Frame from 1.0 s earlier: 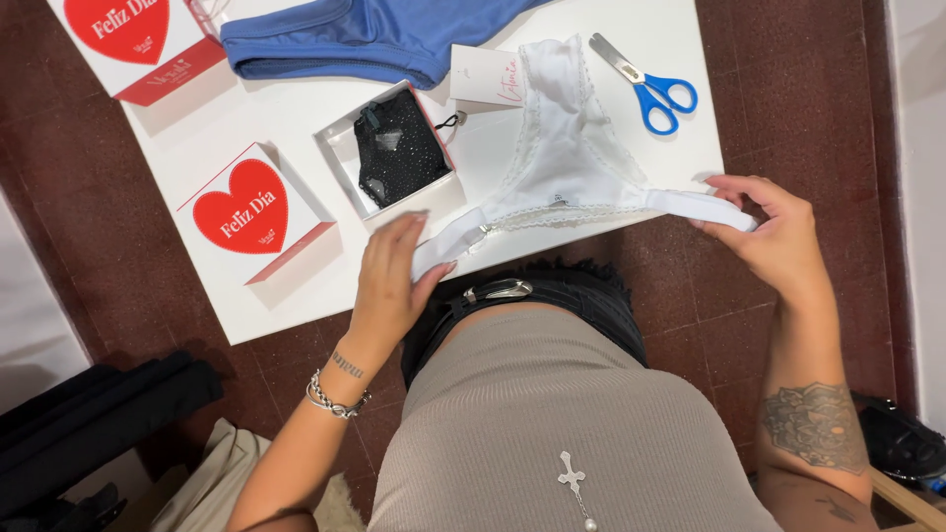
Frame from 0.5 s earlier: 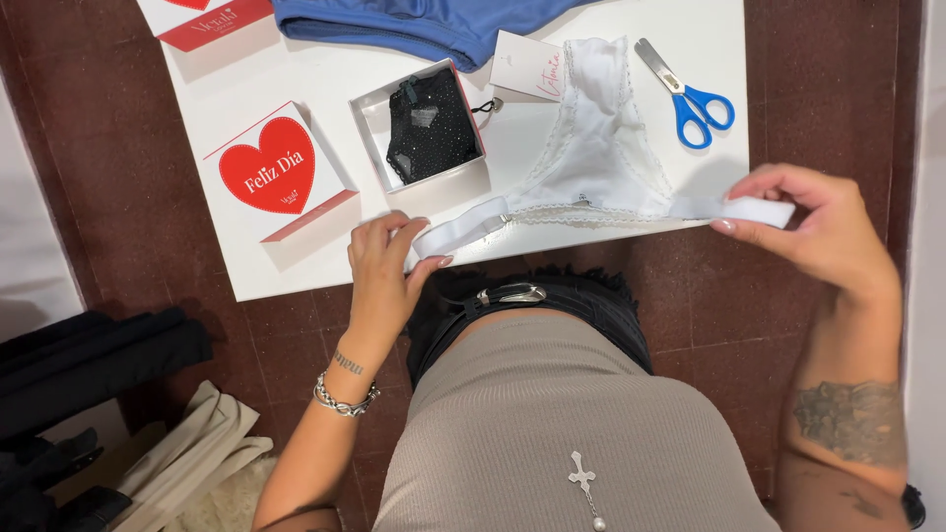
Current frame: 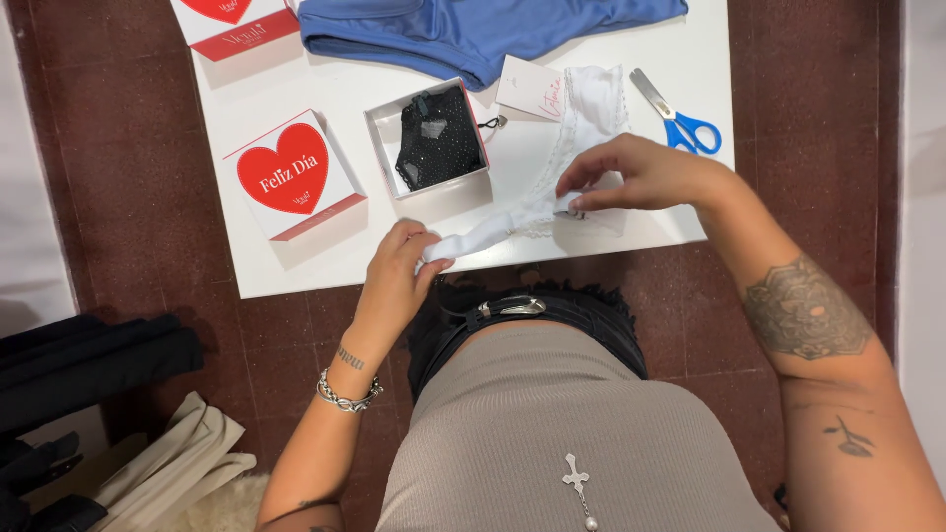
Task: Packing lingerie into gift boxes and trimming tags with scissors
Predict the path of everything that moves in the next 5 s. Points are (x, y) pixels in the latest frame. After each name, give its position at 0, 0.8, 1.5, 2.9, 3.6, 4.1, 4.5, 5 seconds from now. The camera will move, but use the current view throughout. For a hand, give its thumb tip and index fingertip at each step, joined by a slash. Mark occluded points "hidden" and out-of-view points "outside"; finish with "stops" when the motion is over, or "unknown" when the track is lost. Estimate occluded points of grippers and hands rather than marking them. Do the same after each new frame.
white lace panties: (579, 160) (591, 163) (599, 158) (598, 132) stops
black sparkly panties: (439, 139) (439, 139) (439, 139) (428, 128) (549, 24) (534, 48) (541, 45) (532, 231)
left hand: (450, 259)/(439, 242) (588, 243)/(585, 218) (600, 226)/(604, 183) (408, 137)/(378, 54) (357, 64)/(292, 73) (371, 53)/(302, 6) (378, 68)/outside (440, 211)/(430, 169)
right hand: (569, 210)/(558, 194) (606, 215)/(582, 199) (612, 217)/(609, 194) (447, 121)/(431, 109) (740, 50)/(805, 55) (772, 48)/(814, 23) (758, 82)/(810, 32) (645, 222)/(682, 216)

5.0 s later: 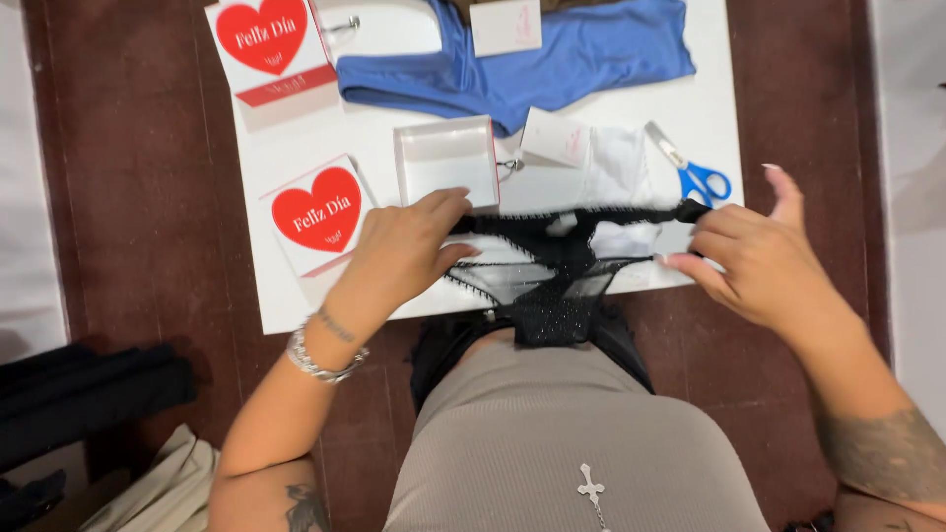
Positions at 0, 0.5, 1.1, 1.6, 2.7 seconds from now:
left hand: (472, 249)/(464, 209) (516, 242)/(511, 243) (552, 263)/(557, 240) stops
right hand: (670, 263)/(704, 256) (612, 218)/(612, 212) (641, 200)/(646, 188) (619, 200)/(626, 192) (608, 204)/(615, 202)

